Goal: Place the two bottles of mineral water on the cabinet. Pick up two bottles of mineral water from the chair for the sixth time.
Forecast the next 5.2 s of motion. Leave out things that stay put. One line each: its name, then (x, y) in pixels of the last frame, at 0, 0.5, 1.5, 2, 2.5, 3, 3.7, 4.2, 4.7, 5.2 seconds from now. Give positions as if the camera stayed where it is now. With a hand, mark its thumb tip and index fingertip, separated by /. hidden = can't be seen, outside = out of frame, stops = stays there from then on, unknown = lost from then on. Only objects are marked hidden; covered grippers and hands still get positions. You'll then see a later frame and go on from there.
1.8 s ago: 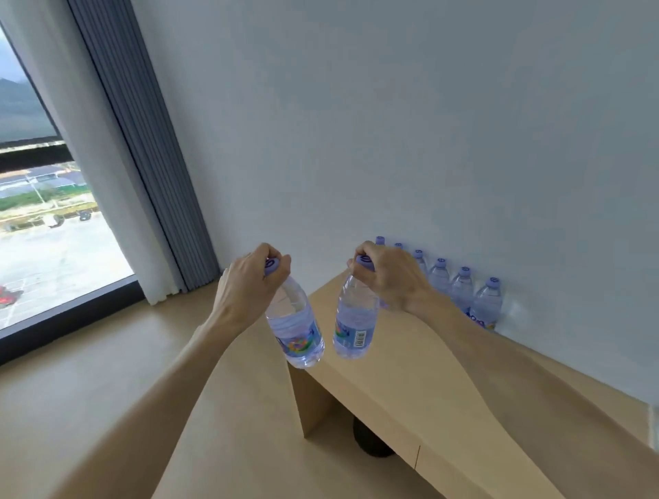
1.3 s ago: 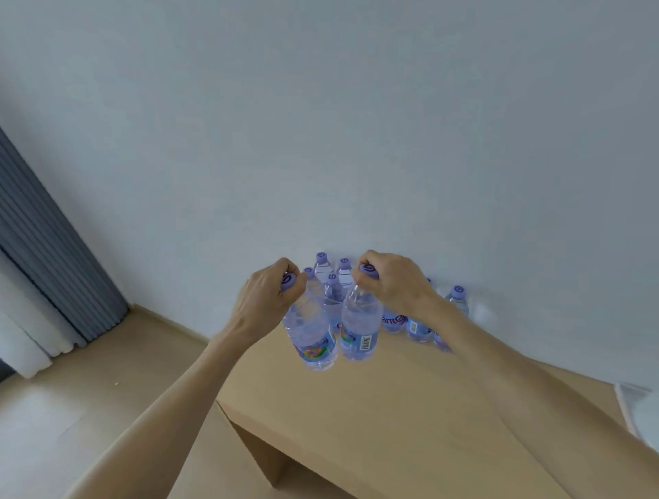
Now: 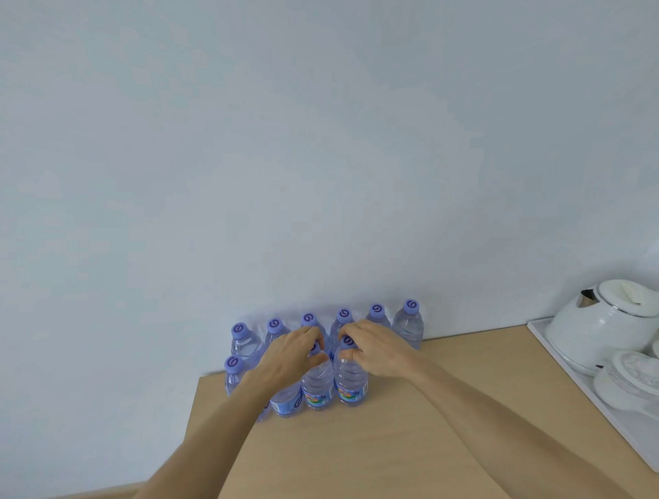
small water bottle with purple cap: (317, 379) (317, 379) (342, 372) (342, 372) hidden hidden hidden hidden hidden hidden
left hand: (327, 351)/(318, 345) (327, 357)/(320, 348) (326, 277)/(324, 272) (515, 227)/(520, 226) unknown
right hand: (342, 351)/(351, 346) (341, 352)/(346, 341) (372, 308)/(375, 297) (566, 319)/(576, 305) unknown

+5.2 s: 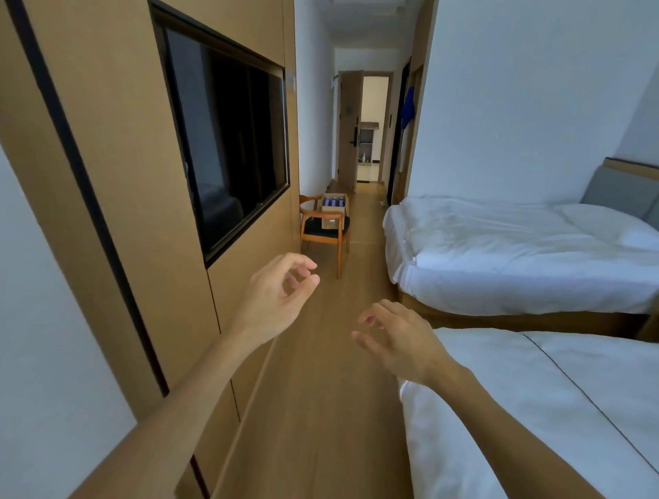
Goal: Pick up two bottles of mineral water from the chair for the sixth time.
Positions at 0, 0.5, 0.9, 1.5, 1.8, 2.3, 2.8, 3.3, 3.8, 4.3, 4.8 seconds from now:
left hand: (316, 279)/(317, 268) (332, 206)/(333, 201) (339, 180)/(340, 177) (340, 163)/(340, 161) (346, 160)/(347, 158) (352, 154)/(352, 153) (349, 154)/(349, 153) (348, 156)/(348, 155) (340, 164)/(341, 164) (333, 178)/(332, 179) (333, 192)/(332, 193)
right hand: (352, 333)/(358, 323) (355, 240)/(358, 237) (361, 205)/(362, 205) (355, 182)/(358, 184) (359, 180)/(361, 180) (363, 171)/(365, 170) (359, 168)/(360, 168) (357, 168)/(357, 168) (351, 171)/(351, 172) (342, 184)/(342, 185) (342, 194)/(338, 195)

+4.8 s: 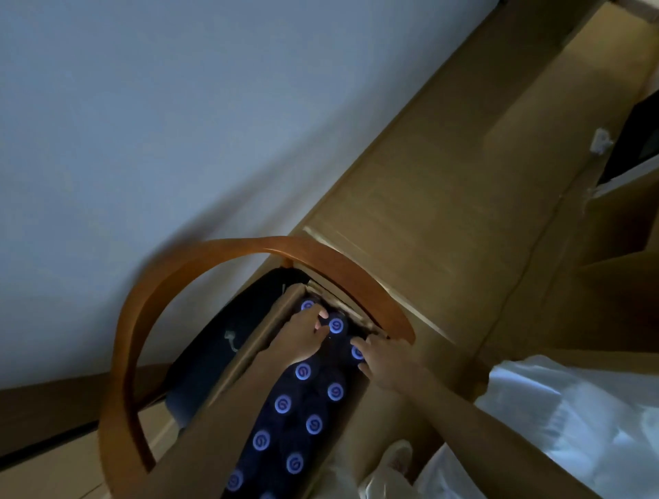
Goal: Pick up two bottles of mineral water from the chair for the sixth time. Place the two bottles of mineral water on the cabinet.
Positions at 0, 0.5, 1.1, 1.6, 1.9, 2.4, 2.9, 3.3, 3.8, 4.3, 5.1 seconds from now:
small water bottle with purple cap: (336, 332) (336, 329) (333, 328) (289, 417) outside hidden hidden hidden hidden hidden hidden
small water bottle with purple cap: (355, 355) (358, 354) (360, 354) (377, 355) (293, 441) hidden hidden hidden hidden hidden hidden
left hand: (327, 325)/(328, 316) (338, 322)/(338, 316) (338, 325)/(327, 316) (247, 402)/(242, 403) unknown
right hand: (358, 360)/(353, 335) (359, 351)/(345, 335) (363, 356)/(367, 344) (376, 346)/(382, 332) (262, 470)/(265, 419) unknown

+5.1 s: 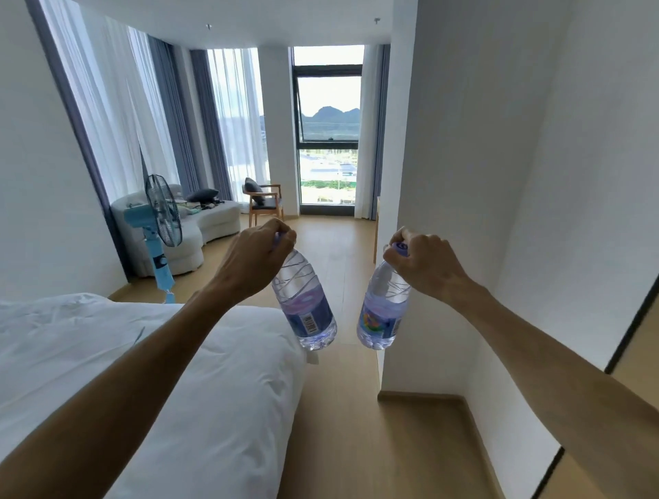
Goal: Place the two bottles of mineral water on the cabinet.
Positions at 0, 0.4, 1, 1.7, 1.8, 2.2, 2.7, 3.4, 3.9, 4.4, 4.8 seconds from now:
small water bottle with purple cap: (302, 296) (307, 252) (306, 218) (299, 193) (298, 191) (299, 181) (307, 173) (320, 170) (344, 169) (369, 171) (389, 177)
small water bottle with purple cap: (385, 300) (363, 251) (340, 214) (326, 189) (324, 187) (321, 179) (326, 171) (337, 169) (357, 168) (379, 169) (394, 175)
left hand: (292, 233)/(288, 236) (302, 204)/(299, 208) (305, 183)/(303, 188) (296, 167)/(295, 171) (296, 166)/(294, 170) (298, 160)/(296, 163) (305, 155)/(304, 158) (320, 155)/(319, 157) (343, 155)/(343, 156) (370, 158)/(370, 160) (391, 165)/(389, 167)
right hand: (388, 246)/(394, 245) (364, 215)/(369, 215) (339, 189)/(343, 189) (325, 170)/(328, 171) (322, 170)/(326, 171) (321, 164)/(324, 165) (326, 159)/(328, 160) (339, 159)/(341, 160) (360, 160)/(362, 161) (384, 163)/(385, 165) (400, 171)/(401, 172)

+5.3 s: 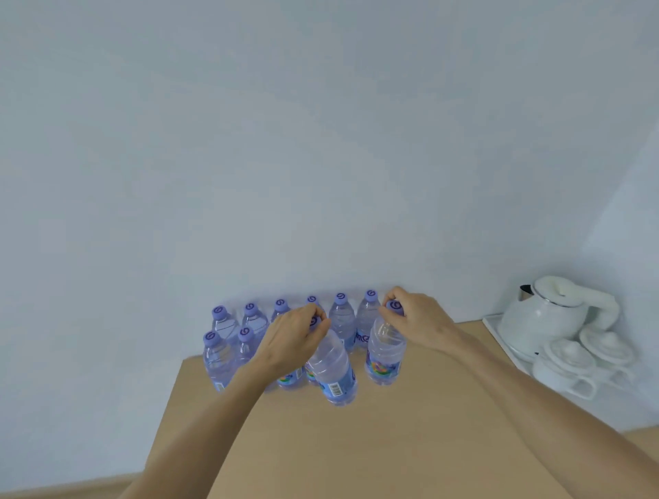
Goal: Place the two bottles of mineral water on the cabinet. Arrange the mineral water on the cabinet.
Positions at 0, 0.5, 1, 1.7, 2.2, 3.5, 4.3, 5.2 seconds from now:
small water bottle with purple cap: (331, 363) (355, 330) (352, 334) (322, 326) stops
small water bottle with purple cap: (386, 347) (387, 324) (380, 325) (348, 321) stops
left hand: (323, 321)/(316, 331) (354, 309)/(350, 310) (358, 321)/(353, 319) (318, 300)/(316, 295) (226, 308)/(219, 298) (225, 319)/(223, 311) (220, 321)/(226, 312) (285, 309)/(275, 300)
right hand: (382, 308)/(388, 308) (376, 310)/(380, 307) (368, 318)/(374, 315) (364, 319)/(376, 305) (264, 295)/(270, 291) (243, 315)/(254, 303) (247, 314)/(260, 310) (308, 305)/(310, 290)

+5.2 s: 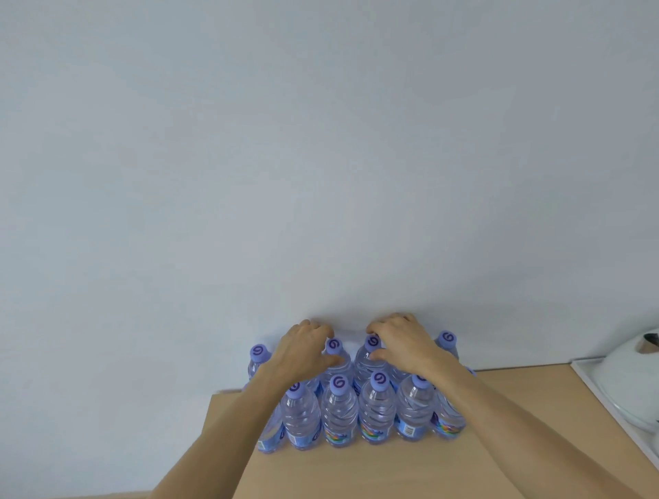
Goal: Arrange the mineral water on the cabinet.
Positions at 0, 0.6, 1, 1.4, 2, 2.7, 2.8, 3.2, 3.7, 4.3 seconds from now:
left hand: (341, 354)/(327, 339) (345, 355)/(327, 339) (340, 353)/(337, 335) (340, 352)/(335, 336) (338, 353)/(338, 336) (399, 349)/(394, 325) (411, 349)/(402, 327) (414, 345)/(407, 332) stops
right hand: (369, 349)/(368, 327) (370, 350)/(372, 330) (362, 353)/(382, 338) (366, 350)/(366, 329) (364, 350)/(378, 338) (430, 336)/(425, 320) (438, 342)/(433, 323) (445, 347)/(441, 331) stops

